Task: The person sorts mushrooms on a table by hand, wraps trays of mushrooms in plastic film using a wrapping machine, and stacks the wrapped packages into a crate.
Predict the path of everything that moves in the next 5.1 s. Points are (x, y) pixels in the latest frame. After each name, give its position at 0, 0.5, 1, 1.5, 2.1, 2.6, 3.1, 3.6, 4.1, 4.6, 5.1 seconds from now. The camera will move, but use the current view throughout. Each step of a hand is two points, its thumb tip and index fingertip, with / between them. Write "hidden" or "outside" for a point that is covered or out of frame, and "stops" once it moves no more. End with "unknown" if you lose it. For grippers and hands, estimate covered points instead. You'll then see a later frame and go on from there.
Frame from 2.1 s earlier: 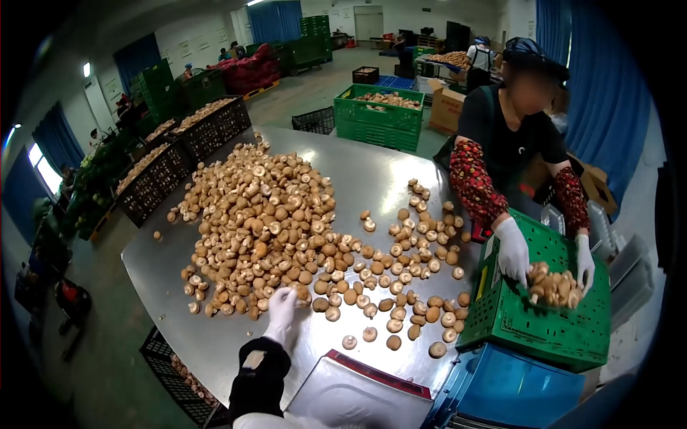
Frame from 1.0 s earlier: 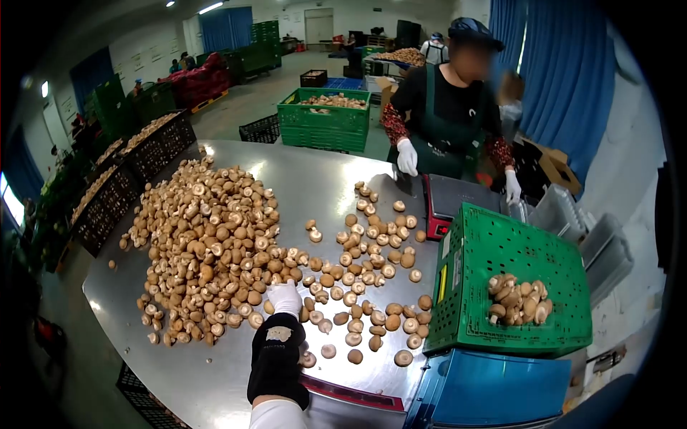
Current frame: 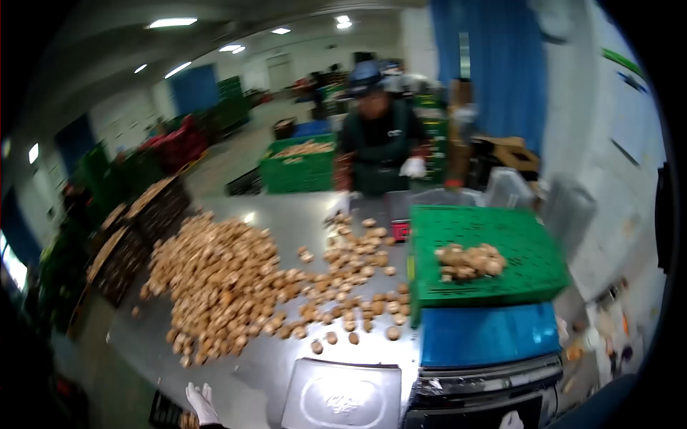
clear tray of mushrooms: (470, 262) (470, 262) (469, 265) (504, 332) (513, 335) (513, 335) (504, 341) (505, 341) (484, 425) outside outside
clear plastic wrapping film: hidden (472, 379) (472, 379) (472, 379) (480, 376) (505, 389) (480, 345) (482, 355) (469, 410) outside outside
left hand: (194, 374)/(195, 373) (396, 296)/(392, 282) (428, 279)/(422, 269) (458, 349)/(453, 335) (457, 381)/(472, 378) (483, 409)/(480, 413) (479, 315)/(476, 306) (465, 317)/(470, 325) (453, 405)/(452, 417) outside outside
right hand: (505, 419)/(505, 421) (525, 309)/(519, 313) (502, 272)/(499, 270) (532, 340)/(529, 335) (537, 366)/(524, 369) (574, 379)/(568, 387) (519, 324)/(515, 311) (538, 322)/(519, 330) (527, 402)/(510, 410) outside outside

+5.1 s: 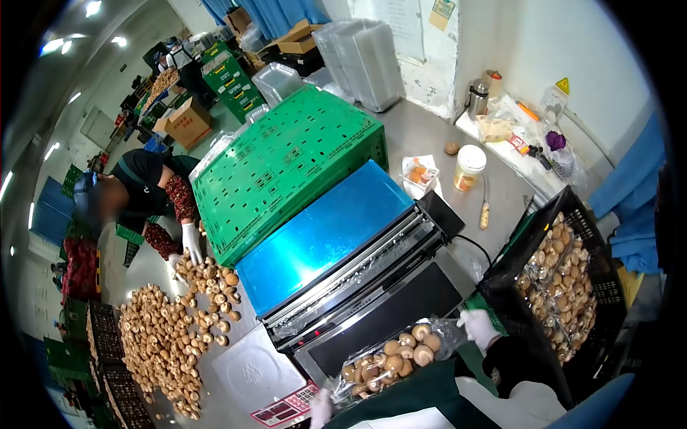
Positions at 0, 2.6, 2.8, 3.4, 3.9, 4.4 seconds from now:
clear tray of mushrooms: (391, 361) hidden (568, 272) hidden hidden hidden
clear plastic wrapping film: (391, 359) hidden hidden (326, 297) stops

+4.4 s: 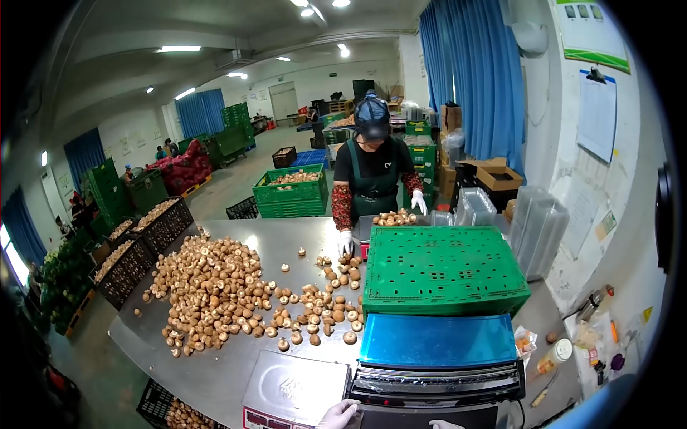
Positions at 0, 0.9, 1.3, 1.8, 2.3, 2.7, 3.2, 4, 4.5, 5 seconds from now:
clear tray of mushrooms: (395, 219) (395, 219) (395, 219) (395, 219) (395, 219) (395, 219) (395, 219) (428, 295) (444, 345) (450, 342)
left hand: (355, 404)/(358, 404) (362, 408)/(365, 407) (362, 408)/(367, 406) (364, 408)/(368, 405) (366, 409)/(370, 405) (355, 401)/(358, 396) (364, 320)/(357, 303) (386, 311)/(384, 299) (399, 355)/(396, 340) (444, 347)/(444, 337)

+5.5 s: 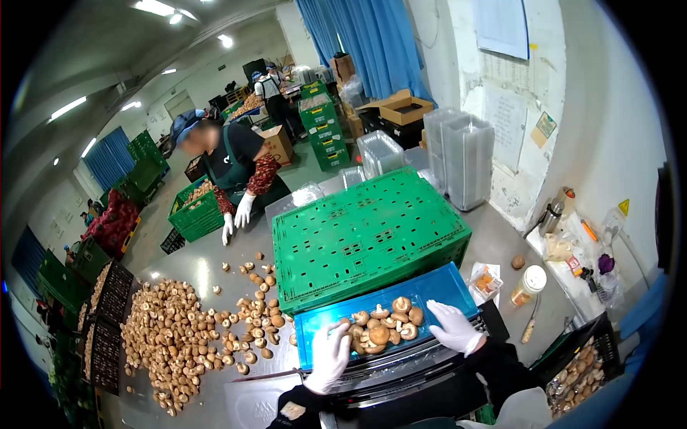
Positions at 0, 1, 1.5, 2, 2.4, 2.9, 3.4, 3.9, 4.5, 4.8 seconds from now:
clear plastic wrapping film: (395, 365) (384, 376) (389, 365) (388, 367) (378, 373) (388, 366) stops
left hand: (347, 340)/(347, 328) (310, 410)/(313, 408) (328, 381)/(347, 372) (335, 383)/(340, 379) (315, 397)/(318, 395) (342, 382)/(341, 373) (349, 376)/(350, 372) (359, 364)/(355, 364) (360, 374)/(362, 371) (361, 373)/(361, 369)
right hand: (433, 329)/(429, 307) (478, 347)/(472, 353) (448, 343)/(424, 348) (439, 348)/(431, 352) (454, 349)/(451, 353) (438, 349)/(433, 346) (417, 360)/(411, 360) (413, 359)/(414, 360) (425, 356)/(418, 348) (409, 356)/(406, 354)

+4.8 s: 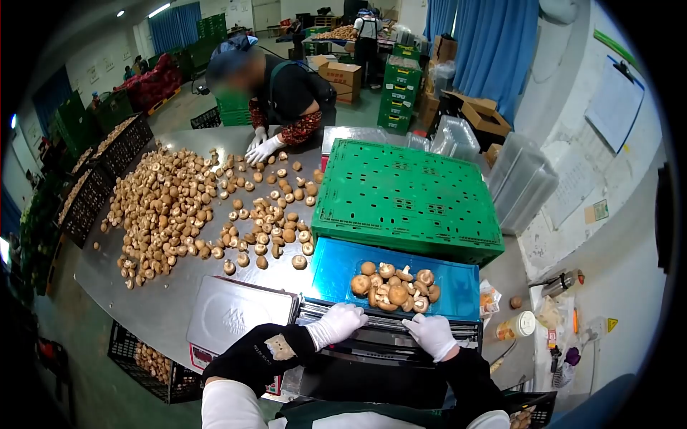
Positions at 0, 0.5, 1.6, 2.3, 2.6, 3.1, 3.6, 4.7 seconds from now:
clear plastic wrapping film: (384, 325) (387, 325) (389, 331) (366, 325) (364, 325) (385, 329) stops
left hand: (357, 325)/(359, 320) (359, 322)/(360, 319) (362, 327)/(365, 322) (323, 315)/(325, 307) (318, 318)/(318, 316) (313, 321)/(314, 320) (316, 320)/(320, 317) (318, 320)/(326, 311)
right hand: (411, 329)/(409, 325) (409, 332)/(412, 329) (410, 334)/(413, 323) (397, 324)/(398, 323) (395, 321)/(398, 319) (450, 335)/(451, 334) (450, 331)/(455, 332) (447, 329)/(453, 333)

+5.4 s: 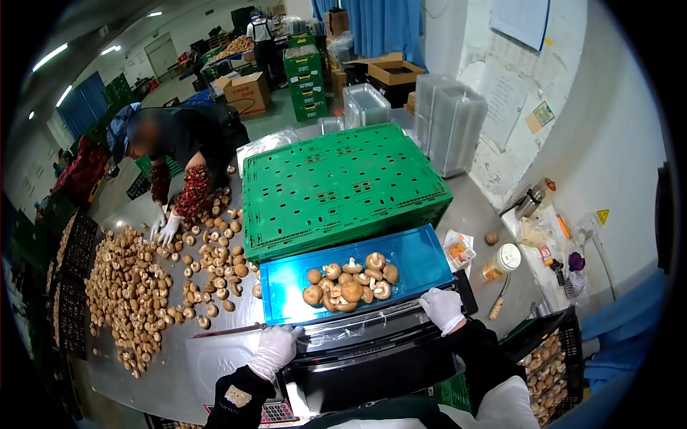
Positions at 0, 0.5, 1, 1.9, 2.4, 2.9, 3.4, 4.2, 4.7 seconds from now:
right hand: (420, 300)/(426, 303) (425, 302)/(429, 304) (411, 312)/(414, 309) (410, 305)/(417, 306) (407, 305)/(414, 308) (412, 311)/(414, 308) (405, 312)/(412, 308) (417, 308)/(420, 306) (410, 307)/(413, 307)

